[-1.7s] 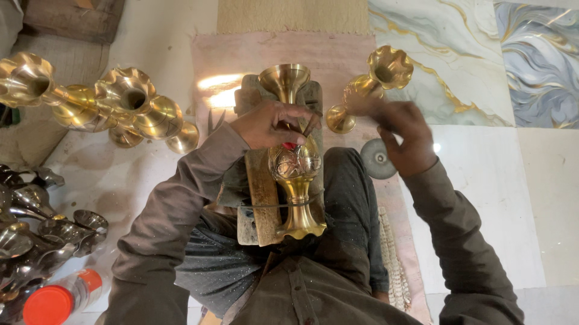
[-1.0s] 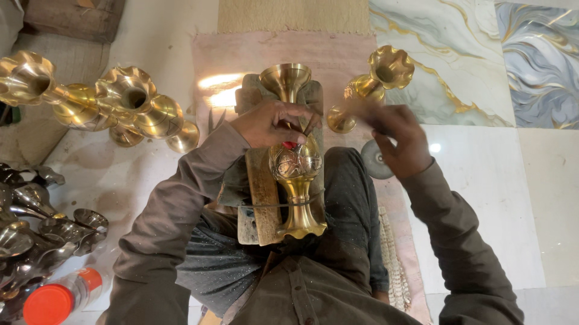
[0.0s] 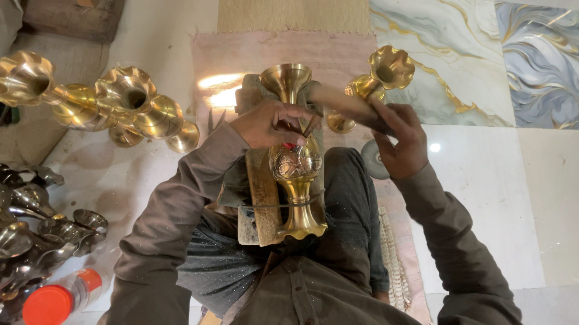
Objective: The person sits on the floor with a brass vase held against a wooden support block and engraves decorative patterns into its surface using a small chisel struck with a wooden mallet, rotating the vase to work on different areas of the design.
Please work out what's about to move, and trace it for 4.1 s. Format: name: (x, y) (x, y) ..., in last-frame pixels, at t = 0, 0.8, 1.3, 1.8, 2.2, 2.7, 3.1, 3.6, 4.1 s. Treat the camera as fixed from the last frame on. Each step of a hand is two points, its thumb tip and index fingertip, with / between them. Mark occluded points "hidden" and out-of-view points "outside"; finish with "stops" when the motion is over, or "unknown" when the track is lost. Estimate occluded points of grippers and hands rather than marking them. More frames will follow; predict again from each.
wooden mallet stick: (356, 108) (390, 88) (387, 86) (389, 79) (374, 102) (372, 106) (353, 108) (351, 108) (348, 112)

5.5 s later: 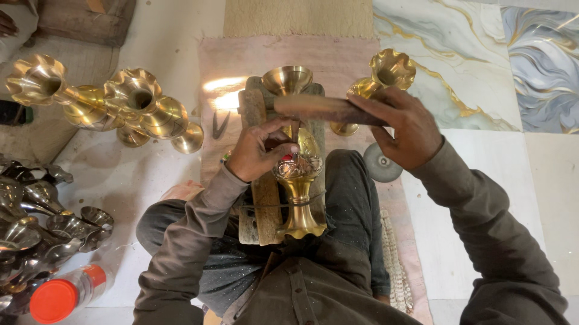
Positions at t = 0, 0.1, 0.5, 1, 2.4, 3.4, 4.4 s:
wooden mallet stick: (335, 110) (350, 86) (347, 104) (345, 101) (353, 105) (365, 98) (334, 115)
left hand: (297, 148)/(296, 120) (296, 148)/(298, 120) (296, 148)/(299, 119) (297, 148)/(301, 122) (298, 149)/(306, 123) (299, 150)/(310, 125) (297, 152)/(311, 128)
right hand: (372, 128)/(356, 95) (368, 126)/(360, 90) (374, 126)/(360, 89) (370, 129)/(358, 91) (369, 133)/(366, 96) (366, 134)/(369, 94) (370, 136)/(358, 102)

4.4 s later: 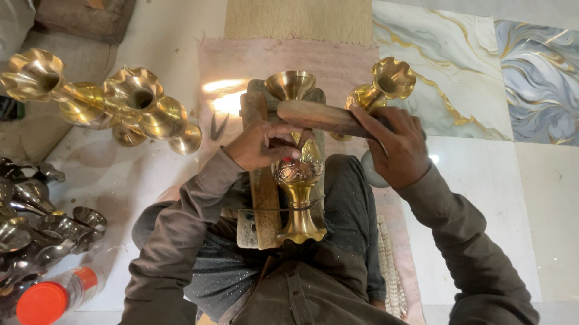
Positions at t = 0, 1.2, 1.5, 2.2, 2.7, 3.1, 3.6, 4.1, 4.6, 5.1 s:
wooden mallet stick: (335, 120) (362, 105) (365, 98) (364, 114) (343, 146) (350, 137) (348, 123) (358, 128) (361, 128) (354, 131)
small metal chisel: (302, 142) (301, 144) (302, 143) (299, 144) (299, 131) (308, 132) (310, 137) (310, 141) stops
right hand: (369, 142)/(359, 109) (371, 137)/(380, 97) (369, 141)/(364, 103) (367, 143)/(365, 106) (358, 173)/(352, 139) (369, 157)/(358, 127) (370, 147)/(365, 114) (365, 151)/(364, 117) (372, 151)/(374, 117) (368, 153)/(368, 123)

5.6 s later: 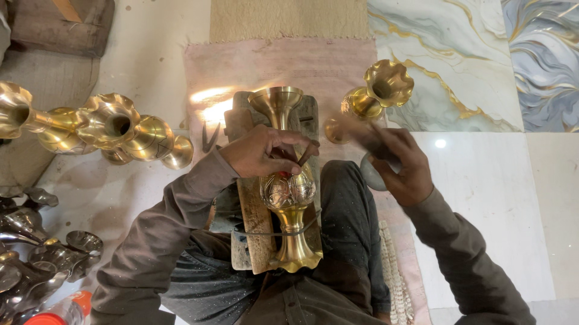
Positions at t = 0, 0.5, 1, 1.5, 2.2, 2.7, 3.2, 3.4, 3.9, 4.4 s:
wooden mallet stick: (369, 139) (386, 122) (379, 139) (365, 146) (336, 157) (335, 129) (269, 86) (262, 97) (258, 99) (257, 97)
small metal chisel: (306, 156) (308, 156) (309, 156) (310, 157) (268, 147) (258, 159) (260, 159) stops
left hand: (298, 173)/(317, 148) (298, 171)/(316, 144) (298, 171)/(317, 145) (298, 172)/(321, 152) (279, 155)/(272, 130) (275, 163)/(256, 151) (276, 161)/(255, 145) stops
right hand: (373, 161)/(374, 126) (379, 162)/(382, 128) (377, 165)/(381, 132) (385, 165)/(384, 133) (355, 184)/(348, 148) (359, 120)/(349, 112) (317, 86)/(301, 74) (312, 86)/(290, 78) (315, 99)/(294, 85) (313, 95)/(289, 87)

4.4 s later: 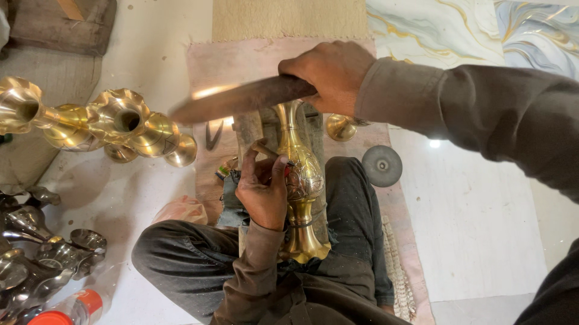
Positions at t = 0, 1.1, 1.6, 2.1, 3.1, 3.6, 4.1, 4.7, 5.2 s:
wooden mallet stick: (262, 94) (289, 103) (285, 99) (291, 106) (265, 87) (265, 84) (269, 91) (278, 104) (285, 99)
right hand: (317, 92)/(294, 85) (321, 91)/(293, 86) (309, 92)/(293, 82) (316, 97)/(296, 86) (312, 100)/(288, 87) (312, 98)/(293, 86) (308, 98)/(297, 77) (317, 104)/(271, 84) (317, 88)/(279, 75)

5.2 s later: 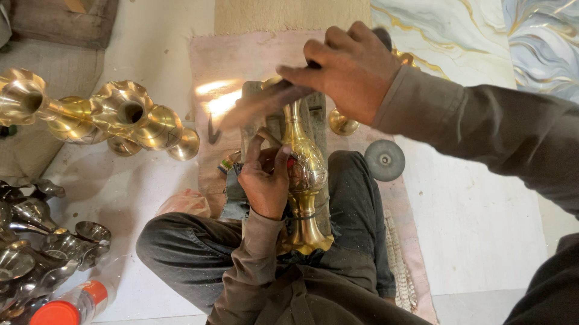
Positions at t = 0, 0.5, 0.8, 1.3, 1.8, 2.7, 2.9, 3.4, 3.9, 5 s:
wooden mallet stick: (288, 92) (273, 82) (296, 94) (273, 77) (274, 72) (302, 89) (306, 89) (307, 89) (301, 89) (294, 86)
right hand: (320, 80)/(282, 67) (324, 102)/(279, 72) (338, 93)/(282, 78) (323, 90)/(284, 61) (326, 83)/(282, 58) (339, 82)/(291, 66) (344, 80)/(294, 73) (351, 84)/(294, 71) (339, 85)/(296, 59) (342, 83)/(299, 66)

